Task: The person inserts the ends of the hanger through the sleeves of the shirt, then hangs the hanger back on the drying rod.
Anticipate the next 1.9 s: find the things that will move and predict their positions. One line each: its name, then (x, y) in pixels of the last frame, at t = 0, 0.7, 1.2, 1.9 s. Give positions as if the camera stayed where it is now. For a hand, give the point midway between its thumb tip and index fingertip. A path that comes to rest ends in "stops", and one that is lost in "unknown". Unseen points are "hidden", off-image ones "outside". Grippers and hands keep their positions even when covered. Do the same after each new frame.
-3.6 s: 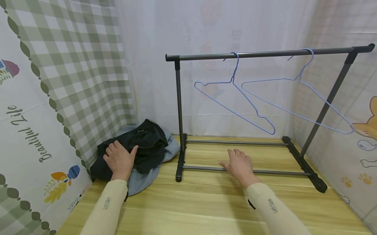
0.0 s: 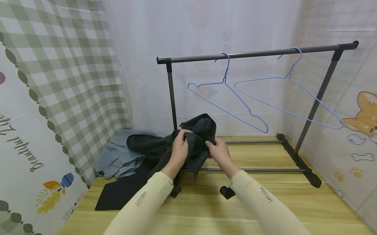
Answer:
black collared shirt: (162, 155) (171, 157) (185, 165) (216, 155)
left hand: (195, 134) (209, 133) (221, 136) (213, 144)
right hand: (210, 142) (209, 130) (222, 130) (244, 106)

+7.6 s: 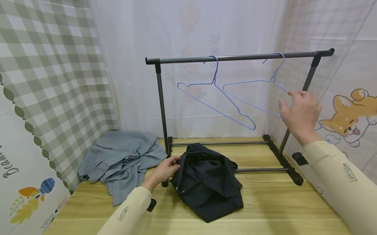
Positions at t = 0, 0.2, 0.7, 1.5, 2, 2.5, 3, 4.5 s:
blue wire hanger: (272, 101) (272, 101) (272, 101) (273, 96) (277, 94) (278, 103) (268, 121) (256, 166)
right hand: (292, 96) (293, 89) (287, 83) (289, 78) (291, 77) (291, 88) (280, 109) (269, 159)

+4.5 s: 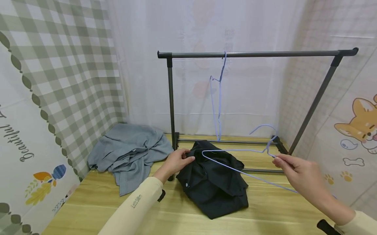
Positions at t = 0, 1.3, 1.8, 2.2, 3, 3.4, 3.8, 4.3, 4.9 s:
black collared shirt: (213, 179) (213, 179) (213, 180) (213, 180) (214, 180) (214, 180) (215, 180) (223, 170) (231, 162)
blue wire hanger: (265, 166) (244, 162) (236, 162) (239, 160) (233, 157) (233, 156) (235, 153) (260, 142) (270, 135)
left hand: (196, 155) (200, 141) (207, 144) (204, 148) (222, 145) (226, 144) (229, 147) (200, 151) (189, 151)
right hand: (280, 160) (257, 157) (249, 154) (252, 149) (245, 147) (243, 145) (233, 148) (257, 136) (271, 126)

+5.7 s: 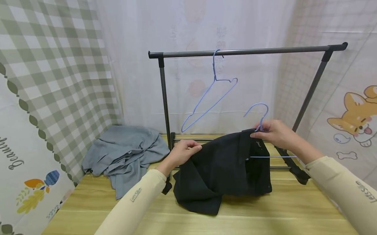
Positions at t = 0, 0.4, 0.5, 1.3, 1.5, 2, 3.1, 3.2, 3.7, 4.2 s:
blue wire hanger: (258, 144) (259, 144) (259, 142) (255, 145) (254, 147) (253, 148) (256, 139) (254, 140) (248, 133) (245, 134)
left hand: (205, 147) (207, 148) (204, 143) (209, 148) (210, 147) (208, 143) (204, 143) (209, 142) (210, 141) (205, 138)
right hand: (257, 134) (259, 133) (260, 132) (254, 135) (254, 134) (254, 138) (255, 130) (252, 132) (251, 123) (248, 130)

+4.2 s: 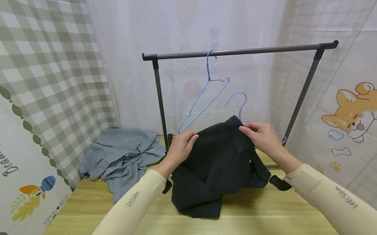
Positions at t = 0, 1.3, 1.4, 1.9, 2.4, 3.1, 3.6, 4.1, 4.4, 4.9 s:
black collared shirt: (218, 165) (225, 165) (225, 166) (222, 172) (221, 173) (221, 173) (211, 167) (208, 167) (208, 166) (206, 164)
blue wire hanger: (240, 134) (258, 131) (255, 133) (240, 140) (234, 142) (229, 141) (211, 133) (210, 130) (207, 129) (206, 125)
left hand: (202, 139) (196, 142) (196, 141) (219, 135) (222, 135) (222, 135) (204, 129) (202, 126) (199, 124) (198, 119)
right hand: (243, 130) (253, 122) (251, 125) (233, 135) (231, 137) (228, 137) (246, 120) (249, 141) (255, 152) (255, 139)

